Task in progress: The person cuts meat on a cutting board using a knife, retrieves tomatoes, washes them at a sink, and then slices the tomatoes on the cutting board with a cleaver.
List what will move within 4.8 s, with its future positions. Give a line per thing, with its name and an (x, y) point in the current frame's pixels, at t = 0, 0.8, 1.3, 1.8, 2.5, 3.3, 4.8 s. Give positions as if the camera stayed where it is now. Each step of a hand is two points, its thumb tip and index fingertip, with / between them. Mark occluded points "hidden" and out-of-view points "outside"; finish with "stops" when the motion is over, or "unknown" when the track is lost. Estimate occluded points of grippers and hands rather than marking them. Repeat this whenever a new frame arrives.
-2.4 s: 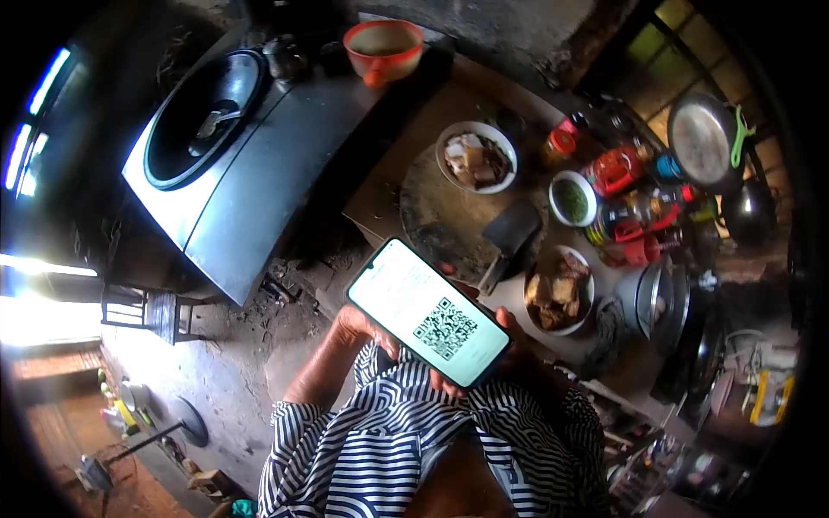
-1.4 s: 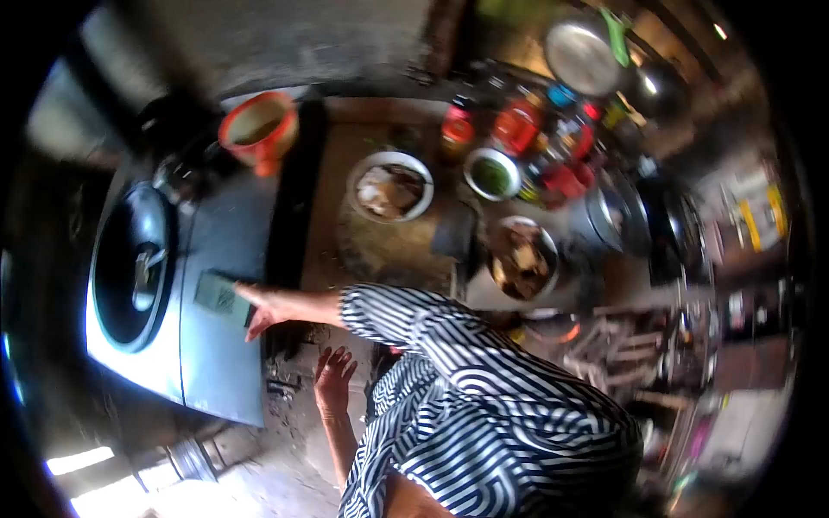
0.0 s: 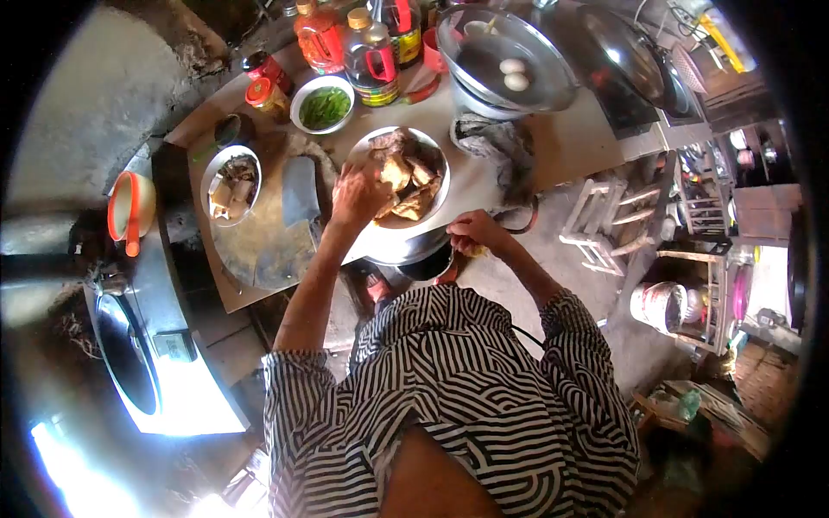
left hand: (386, 182)/(375, 172) (413, 177)/(386, 146) (407, 168)/(383, 145) (375, 166)/(373, 145) (413, 173)/(421, 155) (411, 178)/(418, 165) (426, 157)/(423, 144)
right hand: (451, 229)/(449, 235) (445, 209)/(438, 219) (436, 200)/(430, 212) stops

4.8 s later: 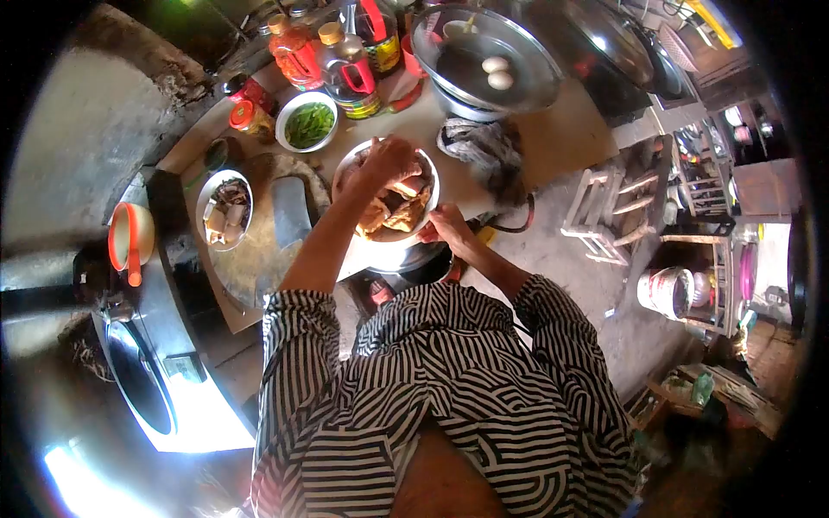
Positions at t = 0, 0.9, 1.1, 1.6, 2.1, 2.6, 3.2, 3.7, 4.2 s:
dark piece of cooked meat: hidden hidden hidden (368, 154) (367, 152) (373, 160) (335, 168) (277, 232) (250, 276)
left hand: (413, 167)/(410, 154) (393, 166)/(381, 152) (370, 156)/(362, 146) (355, 150)/(357, 142) (360, 141)/(364, 142) (364, 152)/(361, 153) (305, 175)/(306, 171) (263, 249)/(262, 247) (260, 287)/(250, 284)
right hand: (428, 210)/(421, 217) (429, 211)/(422, 218) (428, 210)/(422, 218) (428, 212)/(420, 219) (428, 210)/(421, 219) (429, 209)/(422, 218) (427, 195)/(426, 205) (410, 242)/(417, 250) (306, 256)/(321, 231)

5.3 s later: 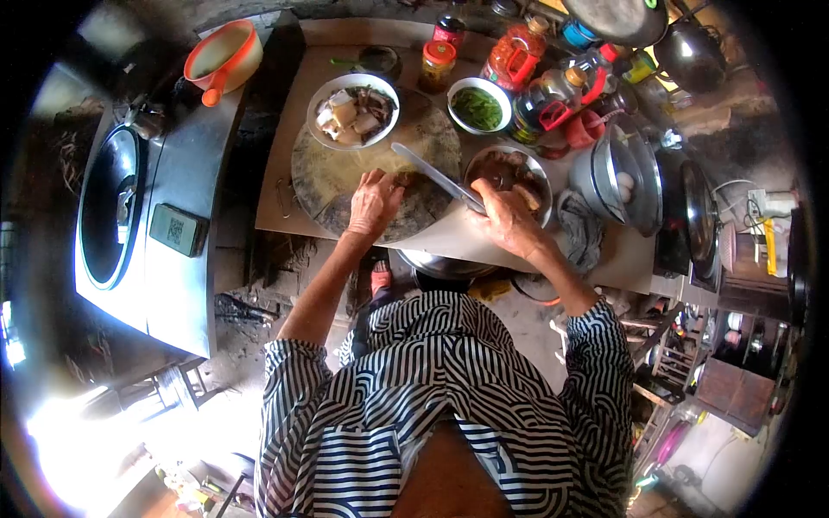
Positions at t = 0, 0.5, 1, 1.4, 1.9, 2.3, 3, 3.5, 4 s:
steel cleaver: (430, 172) (431, 188) (398, 169) (414, 184) (414, 190) (413, 181) (399, 178) (390, 173) (397, 184)
right hand: (472, 214)/(473, 191) (471, 226)/(469, 202) (431, 207)/(436, 195) (452, 228)/(458, 213) (453, 226)/(460, 209) (446, 215)/(458, 203) (436, 221)/(445, 211) (422, 208)/(431, 199) (440, 226)/(442, 211)

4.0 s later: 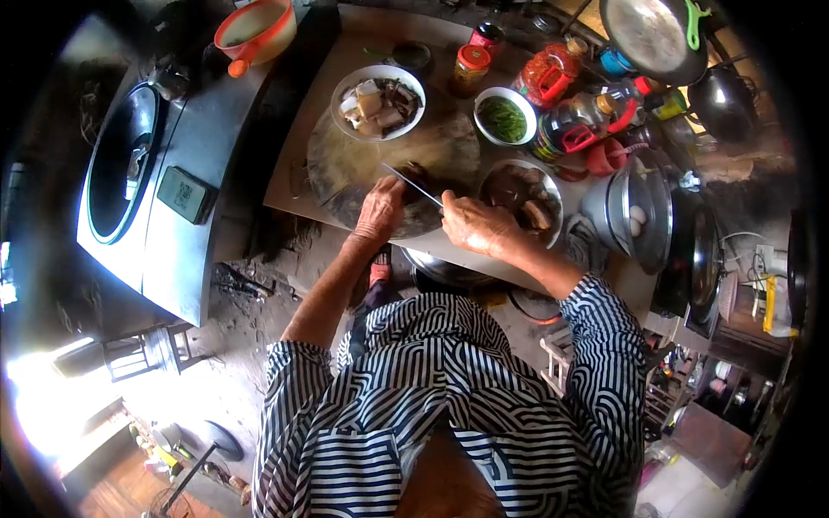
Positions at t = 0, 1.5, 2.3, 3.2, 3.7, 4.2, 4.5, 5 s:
steel cleaver: (412, 184) (407, 186) (394, 172) (403, 185) (389, 177) (390, 175) (410, 192) (396, 176)
right hand: (448, 233)/(453, 218) (443, 226)/(455, 216) (428, 206)/(441, 201) (438, 224)/(451, 213) (418, 222)/(431, 210) (416, 213)/(428, 204) (445, 228)/(460, 224) (422, 215)/(434, 208)

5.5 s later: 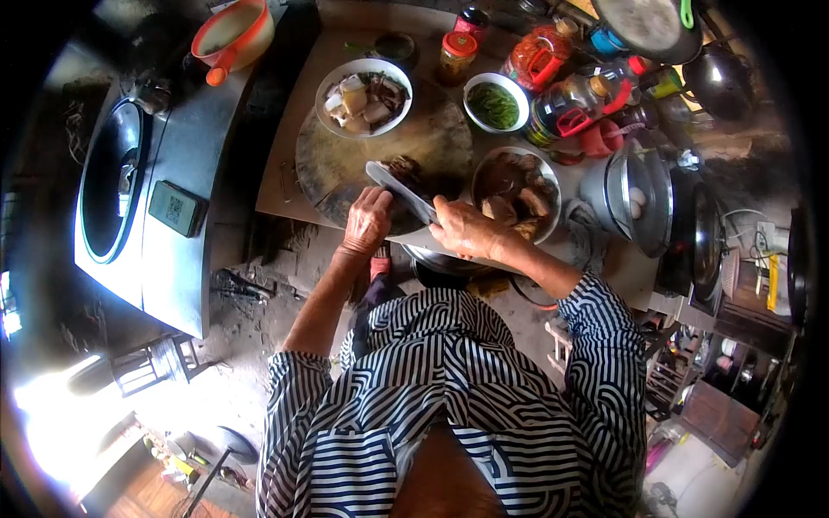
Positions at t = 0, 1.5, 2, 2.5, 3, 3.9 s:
steel cleaver: (398, 188) (381, 154) (412, 190) (461, 213) (450, 203) (408, 142)
dark piece of cooked meat: (400, 192) (400, 186) (404, 161) (403, 169) (409, 175) (409, 121)
left hand: (387, 206)/(387, 199) (387, 192)/(385, 189) (340, 174)/(342, 170) (375, 170)/(375, 161) (398, 196)/(397, 153) (403, 140)/(401, 101)
right hand: (432, 228)/(446, 224) (424, 196)/(436, 182) (477, 207)/(471, 191) (483, 230)/(487, 216) (449, 246)/(447, 255) (412, 178)/(416, 199)

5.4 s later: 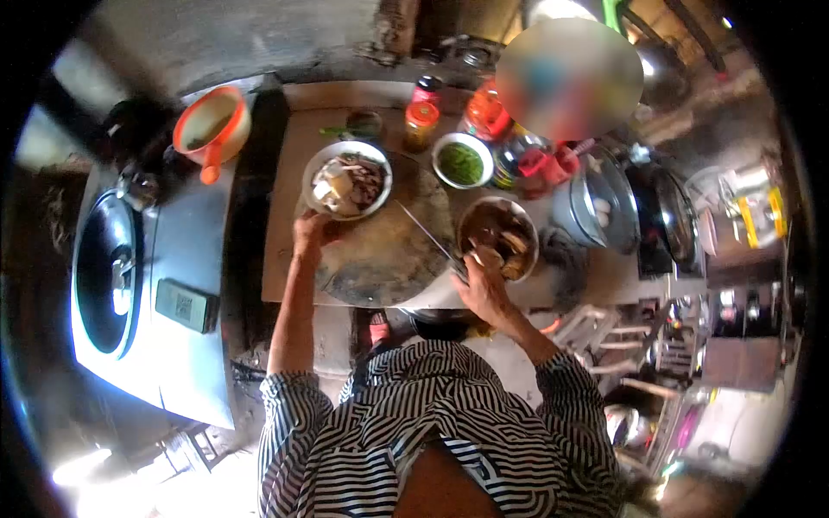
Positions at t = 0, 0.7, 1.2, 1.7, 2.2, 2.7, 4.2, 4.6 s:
steel cleaver: (429, 234) (393, 268) (376, 259) (368, 256) (366, 263) (366, 263) hidden hidden
white bowl of sliced meat: (347, 181) (286, 223) (191, 229) (190, 220) (187, 221) (187, 221) hidden hidden
left hand: (329, 212)/(329, 207) (268, 260)/(269, 246) (185, 260)/(189, 250) (202, 253)/(206, 242) (360, 422)/(355, 420) (412, 454)/(408, 451) outside outside
right hand: (455, 274)/(466, 263) (438, 296)/(438, 277) (414, 285)/(416, 262) (409, 287)/(410, 264) (416, 406)/(407, 403) (449, 496)/(444, 500) (261, 512)/(262, 509) (225, 516)/(227, 513)

